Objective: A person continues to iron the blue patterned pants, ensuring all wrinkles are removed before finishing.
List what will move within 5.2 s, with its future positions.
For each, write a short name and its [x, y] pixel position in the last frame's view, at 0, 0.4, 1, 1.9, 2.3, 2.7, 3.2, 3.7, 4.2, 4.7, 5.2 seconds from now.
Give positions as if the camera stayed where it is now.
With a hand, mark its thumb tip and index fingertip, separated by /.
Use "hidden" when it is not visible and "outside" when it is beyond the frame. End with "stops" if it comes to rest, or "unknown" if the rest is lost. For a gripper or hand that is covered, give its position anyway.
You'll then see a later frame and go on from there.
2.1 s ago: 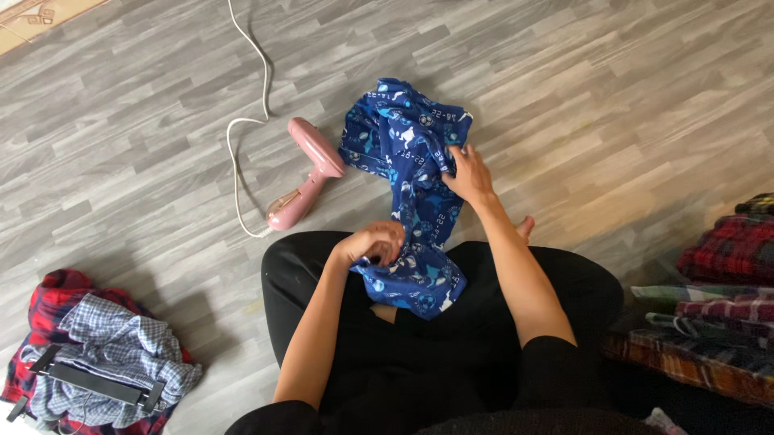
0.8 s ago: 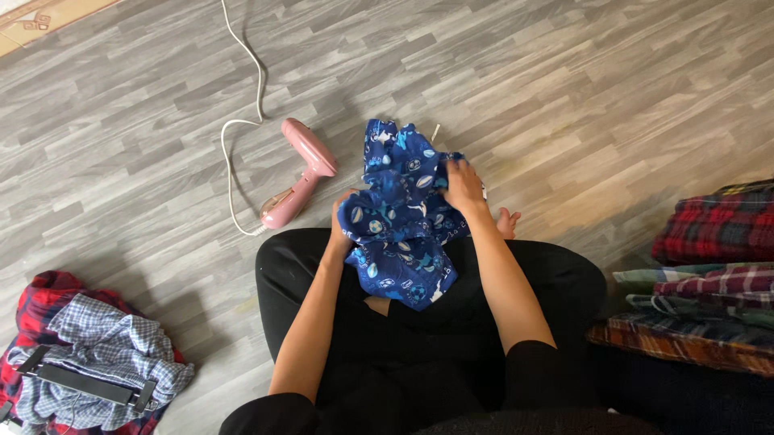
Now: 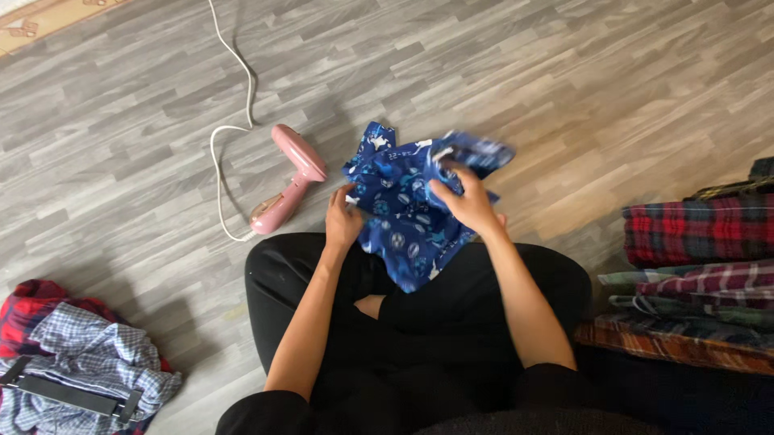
blue patterned pants: [411, 205] [378, 221] [405, 206] [400, 216] [422, 79] [420, 108] [429, 88] [437, 97] [441, 101] [439, 106] [437, 108]
left hand: [351, 209]/[355, 183] [363, 214]/[348, 188] [375, 221]/[326, 188] [358, 182]/[354, 184] [386, 29]/outside [381, 205]/[375, 182] [368, 188]/[366, 180] [341, 197]/[340, 182] [366, 212]/[365, 207] [370, 212]/[368, 208] [376, 215]/[377, 197]
right hand: [429, 185]/[438, 169] [431, 224]/[423, 222] [465, 171]/[472, 174] [482, 223]/[481, 211] [493, 52]/outside [413, 201]/[435, 190] [500, 147]/[507, 136] [544, 158]/[555, 144] [487, 175]/[493, 166] [452, 193]/[451, 189] [465, 187]/[498, 168]

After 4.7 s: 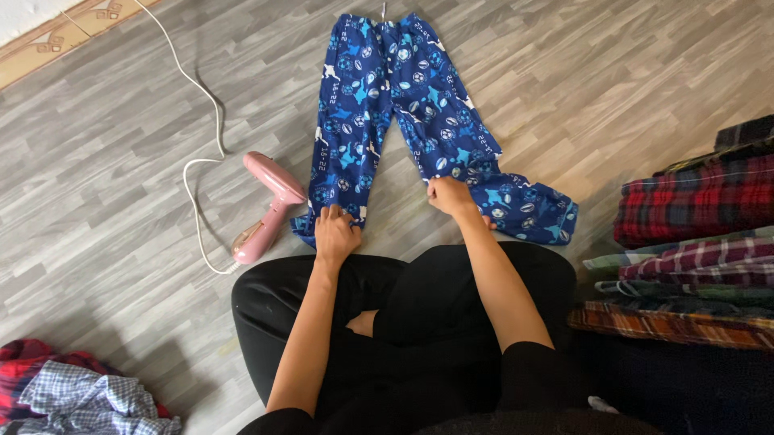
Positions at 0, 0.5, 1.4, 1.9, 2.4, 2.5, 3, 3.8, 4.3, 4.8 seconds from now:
left hand: [352, 229]/[349, 225] [358, 231]/[357, 214] [357, 233]/[347, 226] [356, 227]/[347, 224] [362, 224]/[349, 215] [364, 220]/[354, 209] [413, 197]/[417, 180] [446, 131]/[442, 114] [440, 86]/[429, 64] [467, 121]/[469, 96]
right hand: [431, 199]/[430, 195] [443, 192]/[472, 169] [421, 175]/[419, 157] [416, 157]/[418, 141] [463, 191]/[481, 144] [485, 224]/[497, 170] [499, 175]/[498, 171] [460, 158]/[473, 129] stops

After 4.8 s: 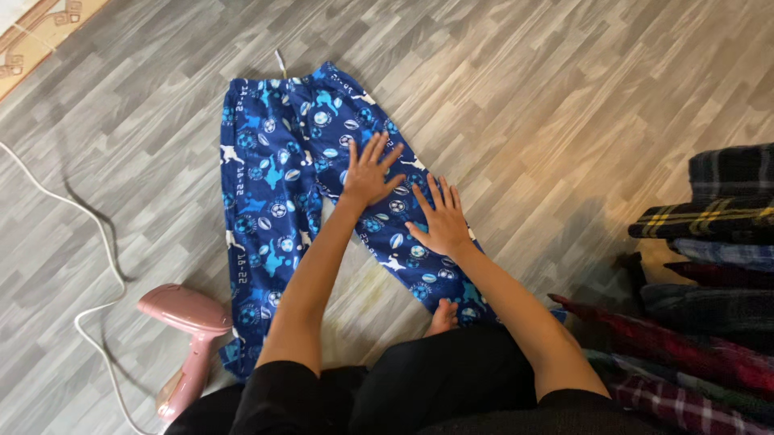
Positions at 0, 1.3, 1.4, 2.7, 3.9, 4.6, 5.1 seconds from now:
pink handheld steam iron: [197, 348] [197, 348] [197, 348] [347, 267] [380, 239] [359, 233] [379, 236]
left hand: [406, 177]/[403, 145] [201, 360]/[174, 354] [196, 359]/[156, 354] [360, 273]/[346, 262] [391, 246]/[376, 238] [371, 236]/[356, 232] [393, 240]/[375, 238]
right hand: [406, 224]/[413, 185] [406, 255]/[394, 227] [408, 257]/[396, 231] [417, 306]/[399, 266] [395, 321]/[395, 285] [397, 318]/[394, 285] [397, 313]/[393, 284]

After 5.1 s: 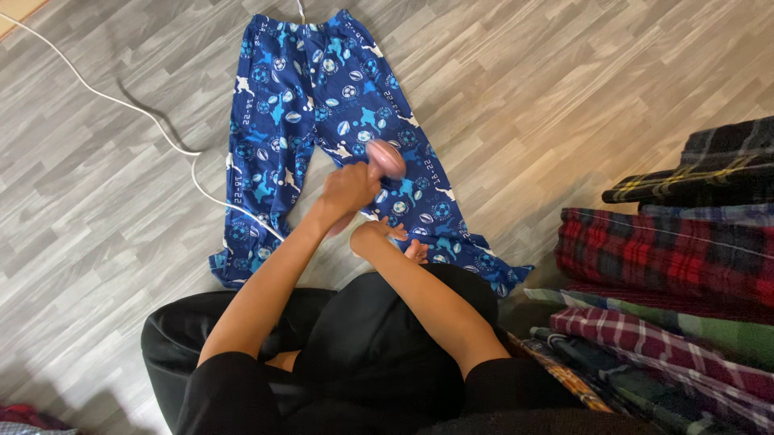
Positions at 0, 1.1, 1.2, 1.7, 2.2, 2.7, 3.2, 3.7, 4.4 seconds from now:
pink handheld steam iron: [366, 176] [343, 147] [343, 153] [352, 150] [339, 162] [333, 164] [350, 158] stops
left hand: [378, 181]/[364, 180] [359, 141]/[341, 143] [359, 148]/[342, 151] [365, 149]/[347, 147] [353, 160]/[336, 161] [344, 163]/[331, 162] [365, 157]/[350, 157] [362, 151]/[347, 153] [364, 152]/[344, 154]
right hand: [374, 252]/[376, 228] [370, 254]/[378, 227] [373, 251]/[377, 225] [369, 232]/[376, 228] [362, 200]/[360, 185] [354, 220]/[347, 204] [351, 222]/[347, 207] [353, 227]/[349, 208] [352, 235]/[349, 210]

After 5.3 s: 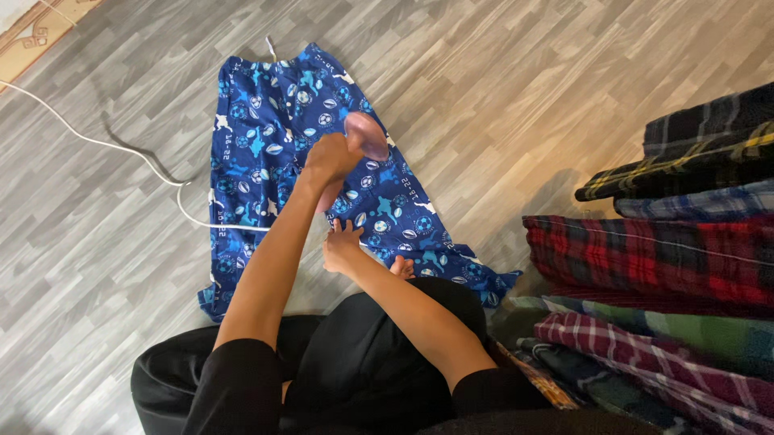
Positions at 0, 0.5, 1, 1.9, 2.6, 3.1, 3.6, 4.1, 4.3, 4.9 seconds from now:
blue patterned pants: [312, 175] [312, 175] [312, 175] [312, 175] [312, 175] [312, 175] [308, 171] [305, 168] [300, 171] [288, 204]
pink handheld steam iron: [348, 155] [353, 156] [345, 155] [256, 196] [168, 291] [151, 272] stops
left hand: [361, 151]/[343, 151] [365, 151]/[350, 152] [358, 151]/[348, 152] [271, 209]/[255, 187] [180, 294]/[167, 279] [170, 266]/[148, 254] [257, 295]/[246, 296] [254, 298]/[250, 288] [237, 282]/[236, 278] [170, 316]/[181, 321]
right hand: [326, 265]/[332, 231] [325, 264]/[333, 230] [325, 265]/[332, 231] [327, 262]/[333, 230] [333, 261]/[339, 237] [334, 262]/[341, 241] [398, 253]/[397, 237] [390, 213]/[398, 206] [383, 182]/[395, 178] [353, 223]/[362, 217]

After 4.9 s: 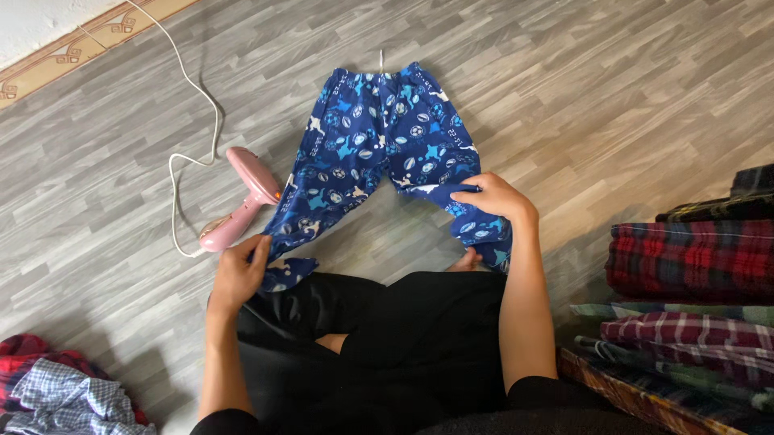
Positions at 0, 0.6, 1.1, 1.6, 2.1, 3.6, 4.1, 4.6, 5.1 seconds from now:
blue patterned pants: [389, 169] [385, 209] stops
left hand: [267, 241]/[273, 249] [316, 259]/[313, 251] [356, 273]/[347, 244] stops
right hand: [452, 194]/[456, 193] [413, 218]/[416, 197] [430, 243]/[434, 229] [408, 210]/[418, 177] [416, 227]/[430, 187] [426, 220]/[438, 185] stops

